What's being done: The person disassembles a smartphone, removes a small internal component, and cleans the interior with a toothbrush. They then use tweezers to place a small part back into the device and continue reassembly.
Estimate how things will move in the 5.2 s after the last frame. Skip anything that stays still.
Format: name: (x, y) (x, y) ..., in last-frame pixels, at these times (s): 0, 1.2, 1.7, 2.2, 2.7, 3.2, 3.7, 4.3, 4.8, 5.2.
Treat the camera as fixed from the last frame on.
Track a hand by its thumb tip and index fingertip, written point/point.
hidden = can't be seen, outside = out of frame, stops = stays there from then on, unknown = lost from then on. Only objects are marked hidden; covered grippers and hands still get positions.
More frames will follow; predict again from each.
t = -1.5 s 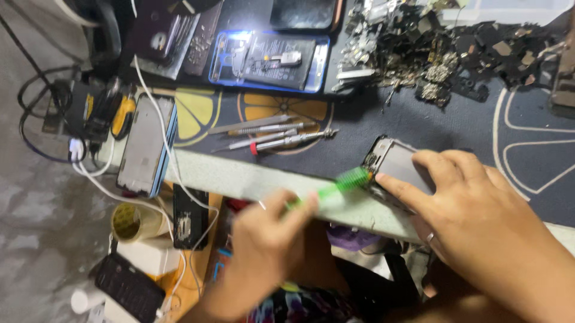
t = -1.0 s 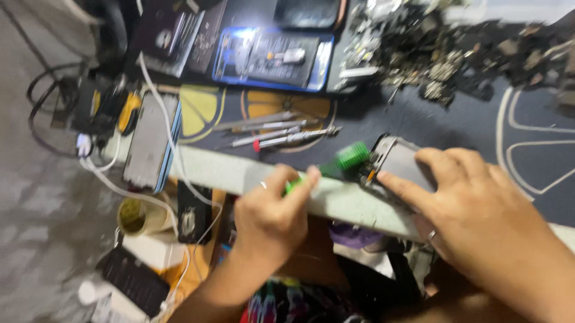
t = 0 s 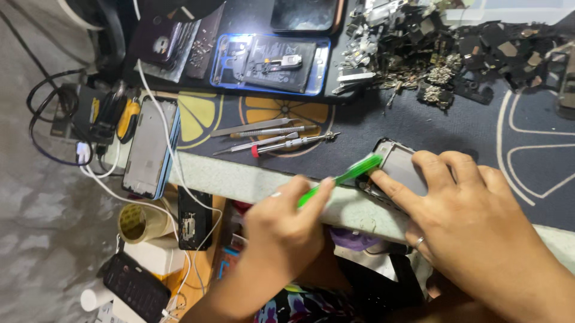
green toothbrush: (334, 182) (323, 157) (302, 186) (312, 192) (309, 182) (315, 207) (288, 207) (334, 200) (334, 184) (300, 160)
left hand: (306, 202)/(326, 175) (296, 187)/(313, 164) (291, 220)/(304, 195) (294, 216)/(308, 194) (296, 214)/(312, 190) (298, 234)/(304, 206) (276, 237)/(284, 210) (309, 217)/(324, 196) (305, 193)/(322, 171) (290, 177)/(286, 159)
right hand: (415, 232)/(378, 172) (418, 230)/(380, 171) (423, 230)/(385, 174) (420, 226)/(382, 172) (419, 226)/(388, 173) (420, 224)/(391, 172) (424, 219)/(373, 182) (422, 216)/(378, 185) (417, 224)/(373, 184) (395, 214)/(400, 153)

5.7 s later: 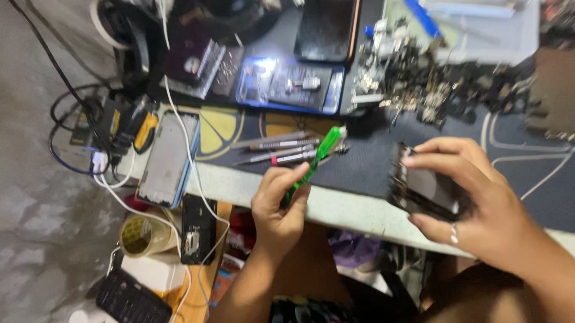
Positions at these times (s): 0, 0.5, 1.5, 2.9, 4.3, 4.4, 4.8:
green toothbrush: (313, 166) (326, 191) (336, 164) (344, 172) (384, 179) (386, 192) (352, 168)
opened smartphone frame with orange flex cable: (429, 186) (422, 185) (434, 192) (444, 182) (447, 189) stops
left hand: (307, 188)/(305, 167) (314, 202)/(316, 189) (322, 179)/(330, 169) (334, 185)/(330, 171) (371, 192)/(366, 186) (373, 197)/(368, 193) (350, 178)/(346, 174)
right hand: (415, 222)/(413, 164) (408, 227)/(415, 183) (421, 237)/(420, 190) (430, 227)/(436, 182) (433, 237)/(436, 192) (433, 234)/(446, 192) (435, 239)/(436, 195)

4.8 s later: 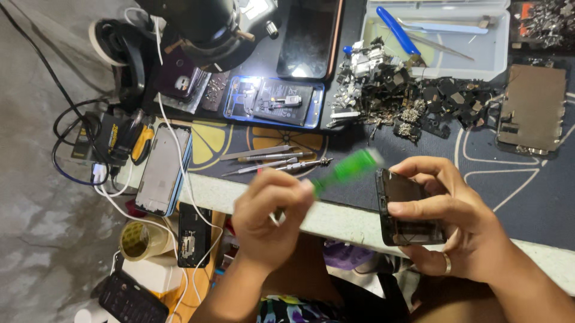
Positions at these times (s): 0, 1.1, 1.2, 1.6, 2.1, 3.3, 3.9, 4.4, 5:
green toothbrush: (321, 185) (349, 203) (335, 192) (324, 203) (306, 181) (344, 199) (323, 200) (320, 176) (326, 172)
opened smartphone frame with orange flex cable: (411, 207) (413, 206) (413, 207) (411, 202) (404, 214) (410, 223) (390, 210) (388, 184) (389, 196)
left hand: (319, 194)/(314, 191) (334, 212)/(330, 206) (331, 206)/(326, 201) (317, 206)/(311, 204) (298, 192)/(294, 187) (334, 216)/(327, 213) (350, 228)/(346, 206) (347, 187)/(351, 172) (354, 182)/(353, 166)
right hand: (401, 251)/(396, 211) (400, 247)/(399, 205) (402, 247)/(399, 208) (404, 246)/(396, 205) (399, 255)/(388, 219) (413, 264)/(389, 202) (377, 245)/(373, 193) (368, 201)/(391, 149) (389, 209)/(395, 190)

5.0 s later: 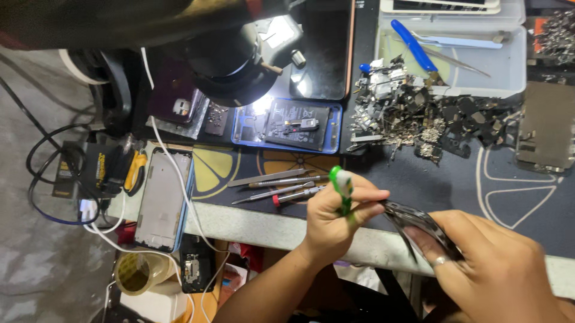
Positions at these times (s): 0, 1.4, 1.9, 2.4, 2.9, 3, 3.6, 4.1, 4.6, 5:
green toothbrush: (343, 193) (373, 212) (297, 167) (254, 169) (254, 164) stops
opened smartphone frame with orange flex cable: (422, 226) (438, 181) (432, 184) (427, 234) (426, 238) (428, 238) (440, 214) (463, 200) (478, 186) (467, 189)
curved metal tweezers: (268, 177) (268, 177) (268, 177) (268, 177) (268, 177) (268, 177) (286, 170) (402, 185) (410, 179) (407, 182)
left hand: (383, 210)/(383, 196) (406, 217)/(415, 188) (329, 192)/(322, 162) (255, 178)/(255, 161) (263, 184)/(272, 165) (267, 182)/(274, 164) (275, 175)/(277, 166) (381, 191)/(386, 180) (382, 175)/(391, 172) (377, 178)/(391, 171)
right hand: (420, 236)/(426, 218) (453, 198)/(448, 174) (450, 210)/(440, 179) (417, 219)/(416, 203) (414, 224)/(409, 204) (416, 221)/(412, 202) (435, 216)/(443, 201) (455, 193)/(471, 184) (473, 186)/(489, 173) (462, 193)/(478, 176)

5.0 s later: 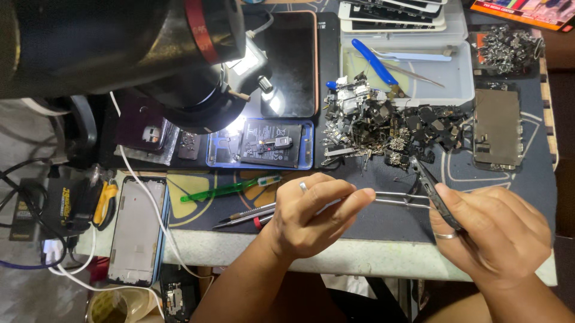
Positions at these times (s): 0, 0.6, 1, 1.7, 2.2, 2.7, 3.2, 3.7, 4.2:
right hand: (434, 200)/(446, 185) (434, 201)/(444, 187) (433, 200)/(444, 185) (430, 203)/(442, 186) (429, 206)/(443, 189) (432, 202)/(443, 189) (426, 209)/(441, 191) stops

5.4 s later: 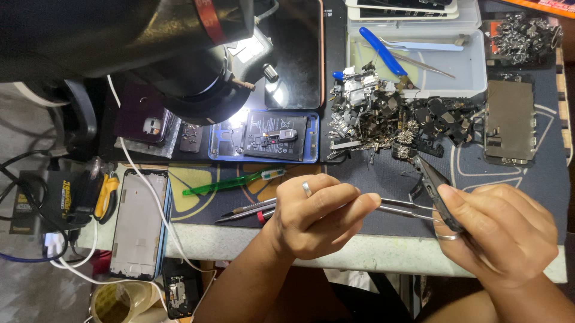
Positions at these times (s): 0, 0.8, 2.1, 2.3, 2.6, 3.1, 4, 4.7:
opened smartphone frame with orange flex cable: (440, 196) (444, 194) (466, 220) (446, 237) (453, 242) (448, 246) (444, 250) (463, 203)
curved metal tweezers: (386, 205) (386, 200) (372, 166) (365, 156) (379, 166) (388, 171) (390, 177) (389, 192)
left hand: (359, 201)/(370, 195) (355, 195)/(368, 190) (342, 171)/(351, 162) (347, 165)/(355, 153) (355, 177)/(369, 161) (357, 181)/(382, 167) (366, 188)/(387, 176) (362, 185)/(375, 187)
right hand: (433, 205)/(447, 187) (439, 202)/(453, 187) (455, 194)/(478, 171) (429, 199)/(426, 154) (432, 199)/(418, 167) (424, 197)/(407, 170) (419, 204)/(407, 176) (448, 192)/(474, 164)

